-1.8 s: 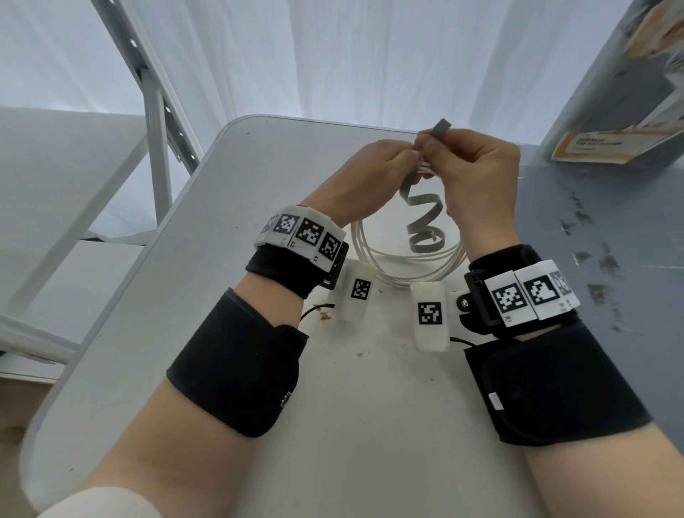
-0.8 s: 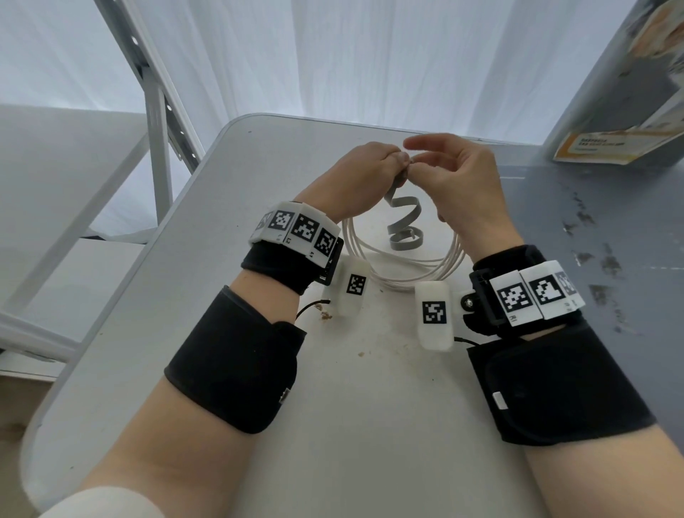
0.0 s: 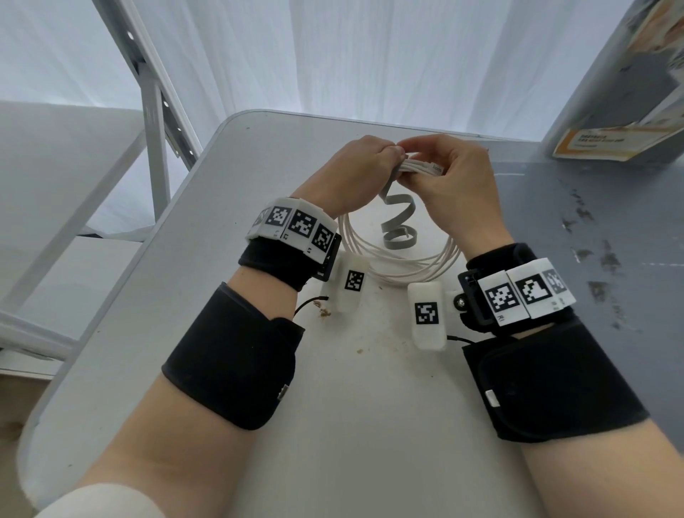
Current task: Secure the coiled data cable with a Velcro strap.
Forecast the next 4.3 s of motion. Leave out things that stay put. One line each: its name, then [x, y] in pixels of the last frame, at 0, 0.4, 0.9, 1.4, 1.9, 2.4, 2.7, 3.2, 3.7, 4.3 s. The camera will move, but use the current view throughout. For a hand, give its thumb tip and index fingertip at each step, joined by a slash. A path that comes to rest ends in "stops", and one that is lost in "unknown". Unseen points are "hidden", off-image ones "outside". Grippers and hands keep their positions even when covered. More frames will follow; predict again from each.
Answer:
coiled white data cable: [400, 223] [401, 219] [399, 218] [397, 217] [394, 216] [396, 217] [403, 220] [403, 222] [407, 225] [390, 184]
gray Velcro strap: [399, 206] [400, 205] [400, 203] [395, 207] [391, 203] [384, 205] [398, 203] [401, 205] [408, 207] [387, 174]
left hand: [396, 146]/[387, 178] [392, 145]/[387, 174] [393, 139]/[388, 169] [394, 136]/[391, 170] [388, 130]/[387, 159] [391, 137]/[390, 166] [403, 135]/[408, 171] [398, 152]/[409, 172] [408, 151]/[414, 178] [384, 103]/[398, 140]
right hand: [399, 170]/[399, 146] [401, 161]/[400, 146] [405, 165]/[411, 133] [399, 166]/[409, 147] [400, 166]/[397, 152] [390, 160]/[395, 144] [408, 151]/[409, 142] [412, 153]/[412, 146] [417, 144]/[430, 138] [459, 103]/[456, 117]

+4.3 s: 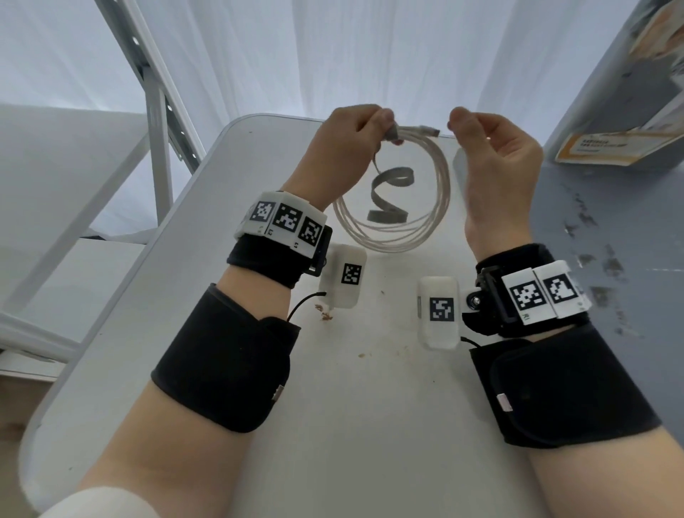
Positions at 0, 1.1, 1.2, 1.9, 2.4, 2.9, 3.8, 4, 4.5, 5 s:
coiled white data cable: [392, 189] [401, 187] [401, 187] [402, 200] [404, 202] [391, 193] [416, 177] [425, 181] [420, 188] [389, 187]
gray Velcro strap: [389, 179] [413, 140] [414, 136] [419, 166] [442, 151] [436, 129] [417, 164] [420, 167] [426, 159] [423, 117]
left hand: [386, 108]/[400, 145] [397, 114]/[405, 143] [397, 115]/[403, 145] [406, 123]/[413, 153] [413, 122]/[422, 142] [402, 116]/[413, 129] [396, 102]/[414, 115] [404, 110]/[428, 124] [411, 121]/[432, 137] [381, 114]/[398, 127]
right hand: [461, 110]/[458, 123] [411, 153]/[398, 156] [413, 156]/[398, 155] [442, 124]/[422, 146] [475, 125]/[461, 143] [467, 103]/[457, 128] [416, 145]/[412, 157] [422, 137]/[421, 154] [428, 142]/[427, 156] [464, 110]/[447, 137]

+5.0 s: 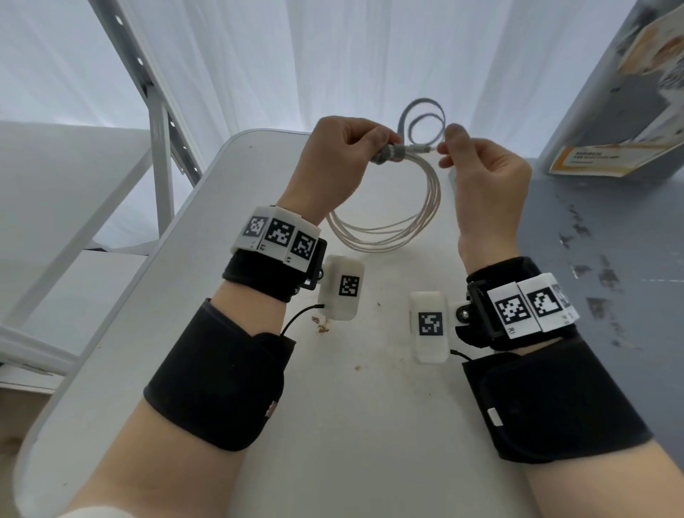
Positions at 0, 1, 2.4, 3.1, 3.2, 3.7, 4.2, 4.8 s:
coiled white data cable: [384, 200] [382, 204] [389, 206] [388, 210] [387, 210] [391, 209] [390, 212] [393, 214]
gray Velcro strap: [415, 132] [420, 146] [408, 157] [411, 170] stops
left hand: [374, 130]/[391, 142] [364, 130]/[381, 142] [371, 131]/[390, 141] [370, 137]/[388, 149] [371, 136]/[387, 149] [378, 141]/[390, 143] [381, 140]/[384, 150] [386, 136]/[394, 167]
right hand: [454, 125]/[438, 151] [403, 146]/[404, 144] [406, 163]/[404, 152] [413, 170]/[407, 146] [419, 165]/[408, 144] [418, 142]/[417, 137] [422, 148]/[422, 140] [426, 147]/[428, 140]

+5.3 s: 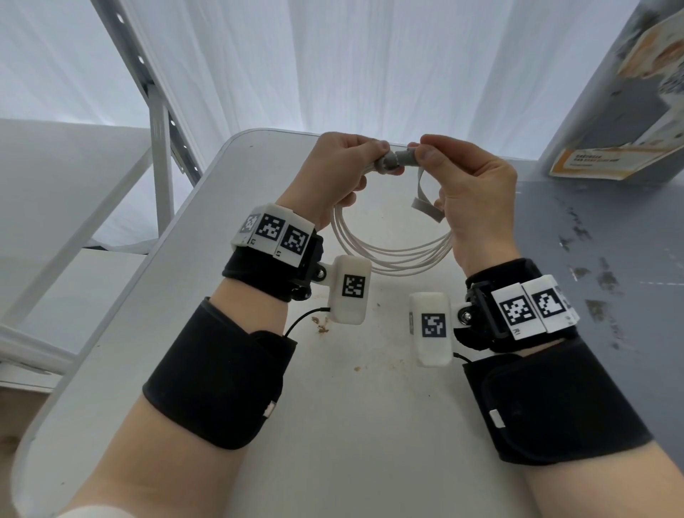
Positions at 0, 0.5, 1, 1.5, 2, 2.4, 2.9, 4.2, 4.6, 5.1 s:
coiled white data cable: [392, 214] [393, 216] [388, 214] [394, 223] [386, 216] [377, 209] [386, 210] [389, 211] [390, 210] [384, 205]
gray Velcro strap: [414, 172] [416, 177] [403, 184] [453, 150] [443, 148] [416, 159] [413, 161] [430, 155] stops
left hand: [380, 145]/[389, 158] [392, 143]/[403, 152] [413, 155]/[408, 151] [415, 164]/[413, 164] [406, 157]/[410, 162] [382, 135]/[390, 149] [390, 135]/[395, 153] [394, 155]/[390, 155] [396, 149]/[407, 148] [399, 142]/[404, 144]
right hand: [426, 149]/[428, 142] [427, 153]/[429, 145] [421, 152]/[416, 141] [442, 150]/[459, 147] [436, 147]/[441, 130] [408, 155]/[403, 146] [409, 161]/[408, 149] [422, 149]/[422, 143] [425, 143]/[419, 147] [421, 145]/[416, 139]

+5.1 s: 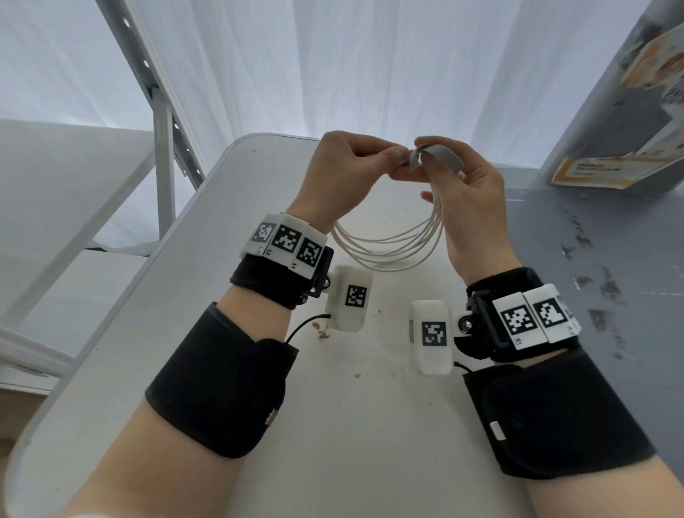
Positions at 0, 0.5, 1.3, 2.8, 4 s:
gray Velcro strap: [432, 158] [427, 154] [407, 157] [409, 159] [421, 159]
left hand: [402, 149]/[407, 151] [392, 142]/[397, 151] [388, 130]/[395, 138] [412, 144]/[409, 152] [405, 148]/[402, 158]
right hand: [424, 153]/[419, 146] [444, 161]/[436, 158] [417, 158]/[400, 192] [412, 178]/[407, 176] [424, 145]/[423, 150]

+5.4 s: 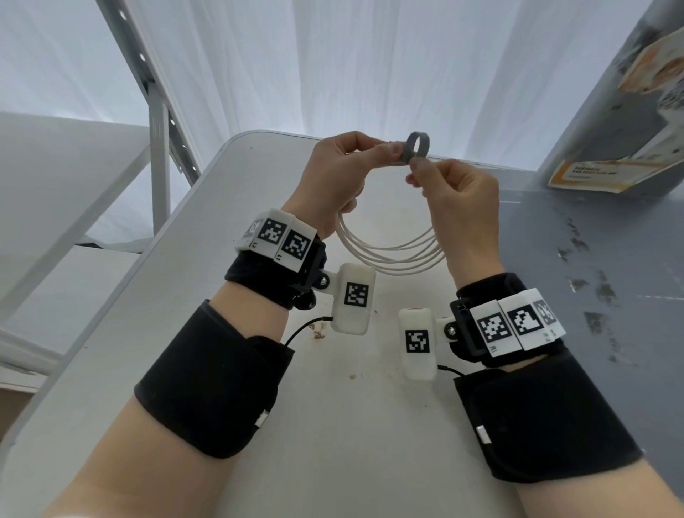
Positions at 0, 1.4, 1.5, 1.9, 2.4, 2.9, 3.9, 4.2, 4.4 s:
gray Velcro strap: [414, 148] [420, 158] [420, 158] [425, 156] [416, 162] [424, 173] [411, 170] [401, 161] [410, 153]
left hand: [398, 147]/[387, 157] [417, 148]/[408, 163] [416, 148]/[408, 162] [416, 149]/[413, 162] [405, 160]/[395, 170] [415, 164]/[406, 175] [402, 157]/[396, 173] [375, 124]/[388, 160] [375, 128]/[384, 158]
right hand: [416, 156]/[409, 173] [415, 157]/[409, 172] [415, 154]/[407, 168] [421, 155]/[411, 192] [433, 154]/[437, 169] [440, 148]/[438, 153] [400, 174]/[406, 158] [409, 169]/[418, 153] [420, 160]/[429, 148]

